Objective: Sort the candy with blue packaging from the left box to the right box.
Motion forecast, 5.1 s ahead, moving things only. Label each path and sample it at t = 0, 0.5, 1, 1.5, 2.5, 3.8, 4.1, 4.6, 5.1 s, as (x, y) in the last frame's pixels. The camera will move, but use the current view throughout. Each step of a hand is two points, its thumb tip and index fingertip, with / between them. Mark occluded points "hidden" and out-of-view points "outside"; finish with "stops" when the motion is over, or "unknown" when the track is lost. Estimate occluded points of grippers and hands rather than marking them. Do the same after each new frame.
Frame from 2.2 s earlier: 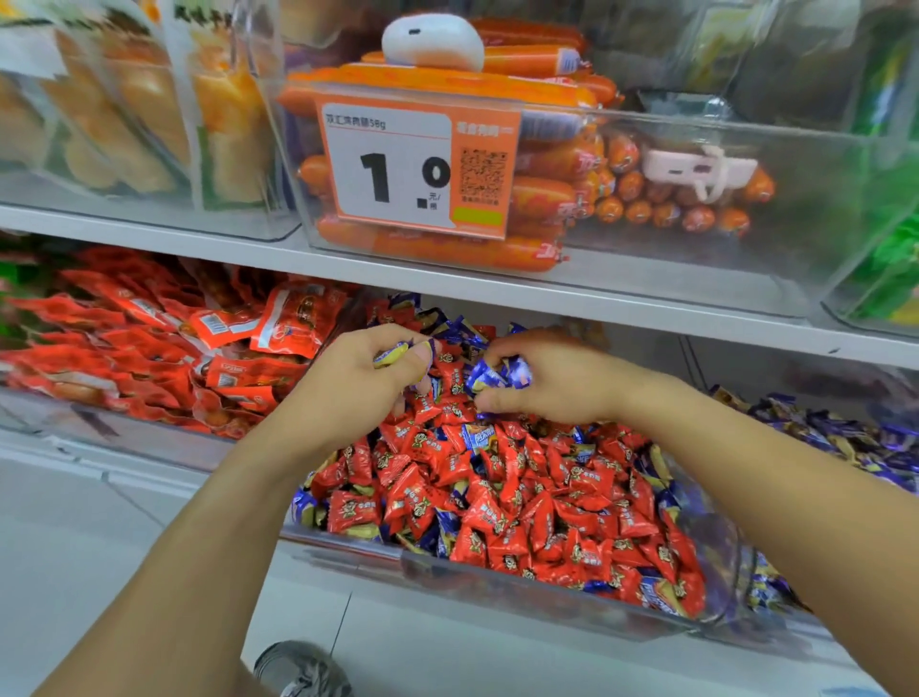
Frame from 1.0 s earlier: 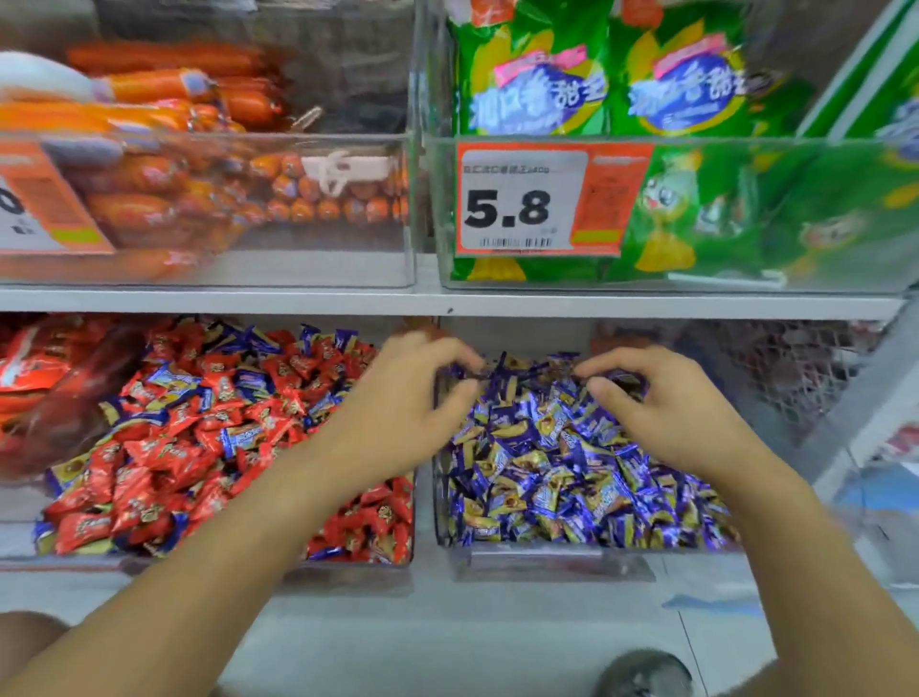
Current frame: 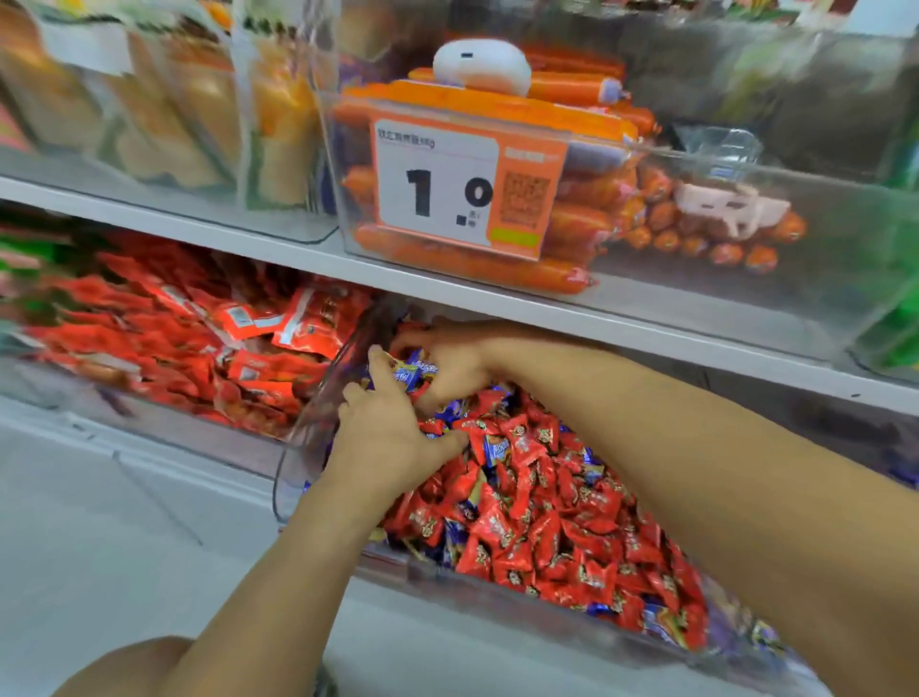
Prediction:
bunch of blue-wrapped candies: hidden hidden hidden (443, 371) (496, 396) (757, 427) outside hidden hidden
bunch of blue-wrapped candies: hidden hidden hidden (622, 456) hidden (846, 468) outside hidden hidden
bunch of blue-wrapped candies: hidden hidden hidden hidden hidden hidden hidden (575, 533) (559, 432)
left hand: (470, 433)/(371, 342) (511, 497)/(498, 404) (497, 465)/(496, 410) (443, 376)/(458, 370) (513, 384)/(484, 395) (820, 421)/(777, 457) outside (599, 558)/(591, 489) (575, 438)/(531, 446)
right hand: (418, 423)/(389, 357) (537, 525)/(502, 435) (549, 477)/(531, 413) (585, 471)/(582, 458) (619, 419)/(609, 381) (806, 476)/(798, 431) outside (743, 504)/(728, 485) (624, 467)/(606, 424)

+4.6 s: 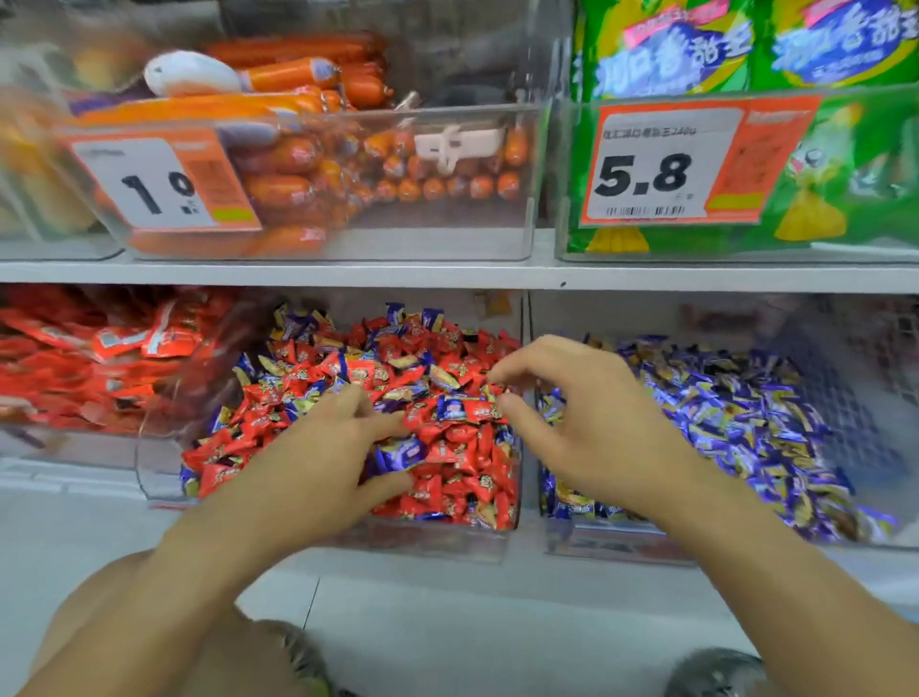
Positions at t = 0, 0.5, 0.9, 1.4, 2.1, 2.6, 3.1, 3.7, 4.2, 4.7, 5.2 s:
bunch of blue-wrapped candies: (398, 456) (360, 372) (397, 466) (307, 373) (350, 373) (329, 360) (387, 366) (648, 402) hidden hidden hidden
bunch of blue-wrapped candies: hidden (455, 387) (428, 368) (427, 370) (426, 374) (422, 384) (498, 343) hidden hidden hidden hidden
red-wrapped candy: hidden hidden hidden (440, 641) (440, 641) (440, 641) (440, 641) (440, 641) (440, 641) (441, 657) (443, 691)
left hand: (414, 471)/(417, 418) (374, 375)/(350, 391) (435, 500)/(395, 448) (339, 392)/(324, 389) (382, 401)/(350, 385) (358, 361)/(342, 368) (408, 367)/(394, 366) (662, 411)/(664, 373) (390, 677)/(390, 673) (387, 689)/outside (403, 659)/(402, 650)
right hand: (504, 397)/(492, 384) (444, 393)/(429, 360) (403, 391)/(389, 351) (386, 395)/(385, 391) (427, 371)/(414, 359) (414, 384)/(419, 379) (483, 330)/(486, 332) (742, 394)/(718, 365) (477, 686)/(460, 661) (434, 668)/(434, 655) (415, 662)/(438, 676)

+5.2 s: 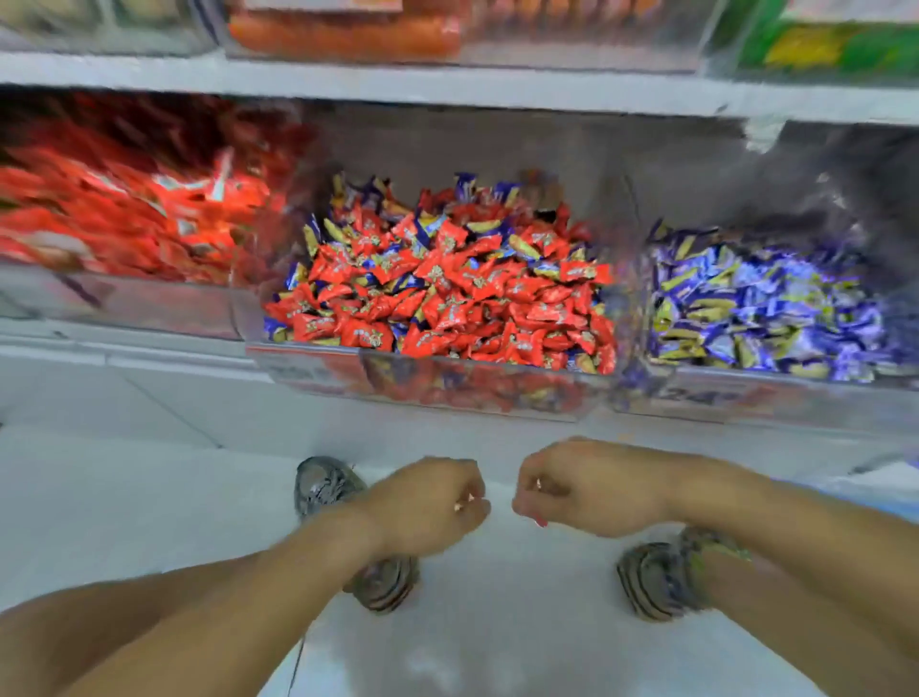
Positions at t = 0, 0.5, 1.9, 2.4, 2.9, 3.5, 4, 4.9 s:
bunch of blue-wrapped candies: hidden hidden (441, 238) (488, 286) (453, 203) (474, 235) (393, 210) (392, 219)
bunch of blue-wrapped candies: hidden hidden (489, 244) (560, 168) (577, 250) (537, 197) (498, 194) (438, 191)
left hand: (490, 501)/(481, 498) (508, 324)/(521, 290) (457, 242)/(455, 224) (515, 300)/(499, 272) (457, 214)/(464, 182) (491, 236)/(474, 237) (404, 200)/(389, 215) (400, 203)/(386, 217)
right hand: (512, 495)/(529, 510) (540, 251)/(520, 223) (498, 251)/(491, 231) (537, 161)/(530, 173) (547, 273)/(549, 265) (550, 190)/(528, 199) (433, 174)/(485, 205) (424, 205)/(424, 182)

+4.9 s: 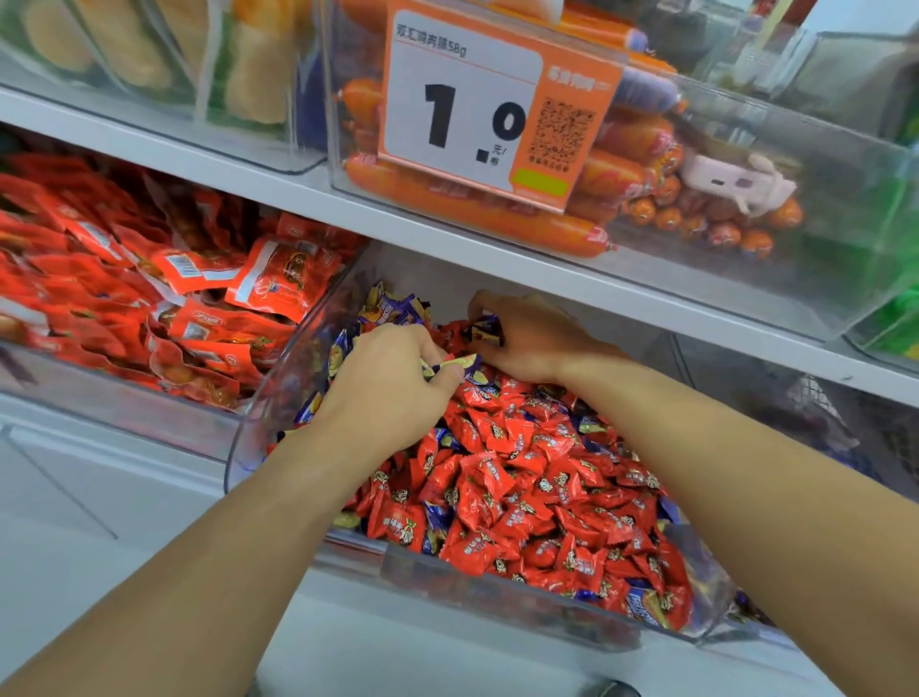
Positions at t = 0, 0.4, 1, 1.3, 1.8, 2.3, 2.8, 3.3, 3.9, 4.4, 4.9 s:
bunch of blue-wrapped candies: (448, 366) (426, 338) (541, 375) (636, 383) (879, 478) hidden hidden hidden hidden hidden hidden
bunch of blue-wrapped candies: (487, 329) (519, 330) (581, 432) (700, 438) outside hidden hidden hidden hidden hidden hidden
bunch of blue-wrapped candies: hidden hidden hidden hidden hidden hidden hidden hidden (473, 405) (473, 405) (449, 411)
left hand: (461, 352)/(440, 362) (446, 317)/(425, 344) (552, 362)/(535, 384) (657, 374)/(627, 395) (905, 482)/(862, 488) (788, 516)/(735, 472) (482, 488)/(445, 445) (495, 474)/(460, 405) (451, 487)/(446, 407) (421, 412)/(406, 405) (440, 438)/(448, 356)
right hand: (470, 341)/(472, 315) (512, 336)/(522, 335) (551, 443)/(561, 383) (687, 437)/(681, 400) (889, 517)/(879, 478) (905, 508)/(891, 480) (493, 457)/(472, 389) (497, 416)/(496, 357) (519, 397)/(514, 363) (473, 405)/(459, 367) (464, 380)/(483, 379)

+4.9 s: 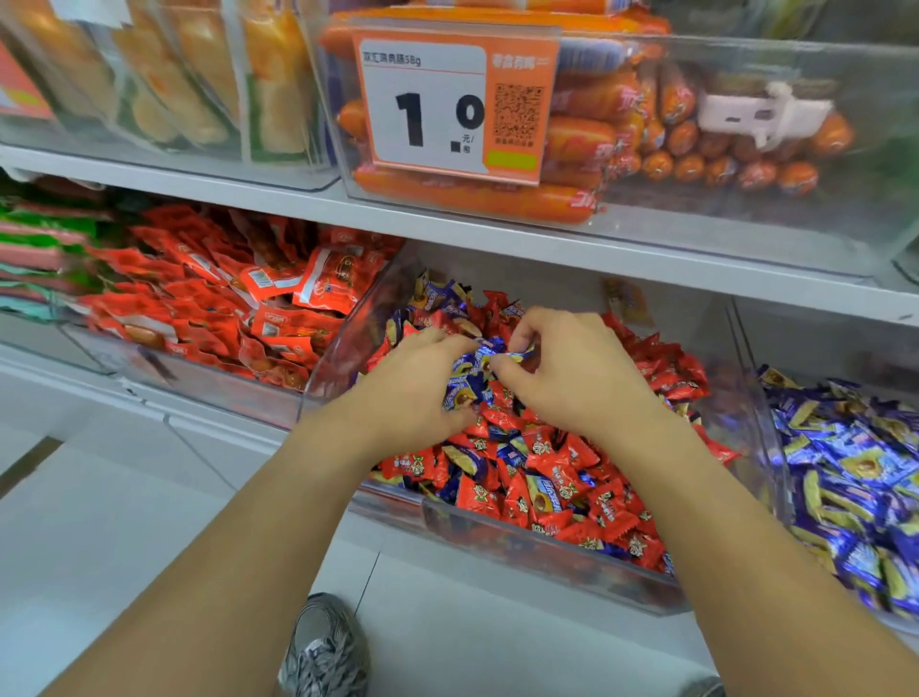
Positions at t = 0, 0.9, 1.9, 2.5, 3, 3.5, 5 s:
bunch of blue-wrapped candies: (464, 379) (442, 378) (434, 343) (601, 328) outside hidden hidden
bunch of blue-wrapped candies: (505, 355) (484, 382) (505, 387) (639, 381) outside hidden hidden
left hand: (476, 409)/(481, 334) (450, 387)/(462, 382) (447, 324)/(434, 325) (594, 327)/(613, 324) outside (608, 422)/(614, 409) (438, 428)/(477, 372)
right hand: (492, 354)/(512, 352) (483, 397)/(452, 352) (504, 390)/(473, 371) (595, 313)/(582, 333) outside (797, 414)/(782, 396) (483, 450)/(468, 383)

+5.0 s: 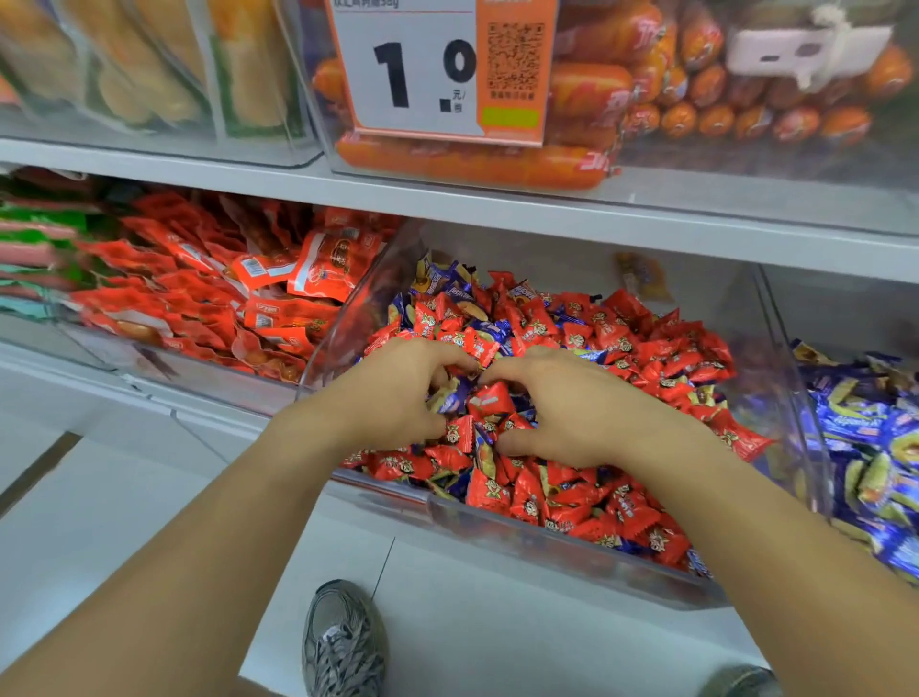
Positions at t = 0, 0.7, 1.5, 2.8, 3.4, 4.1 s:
bunch of blue-wrapped candies: (451, 394) (408, 356) (545, 324) hidden hidden hidden
bunch of blue-wrapped candies: (523, 408) (490, 426) (661, 371) hidden hidden hidden
left hand: (443, 419)/(482, 359) (428, 349)/(442, 307) (572, 305)/(570, 328) (697, 434)/(665, 391) (470, 430)/(466, 385) (486, 433)/(489, 366)
right hand: (491, 441)/(473, 370) (461, 449)/(467, 420) (641, 368)/(635, 336) (875, 421)/(886, 383) (521, 416)/(525, 354) (559, 398)/(541, 377)

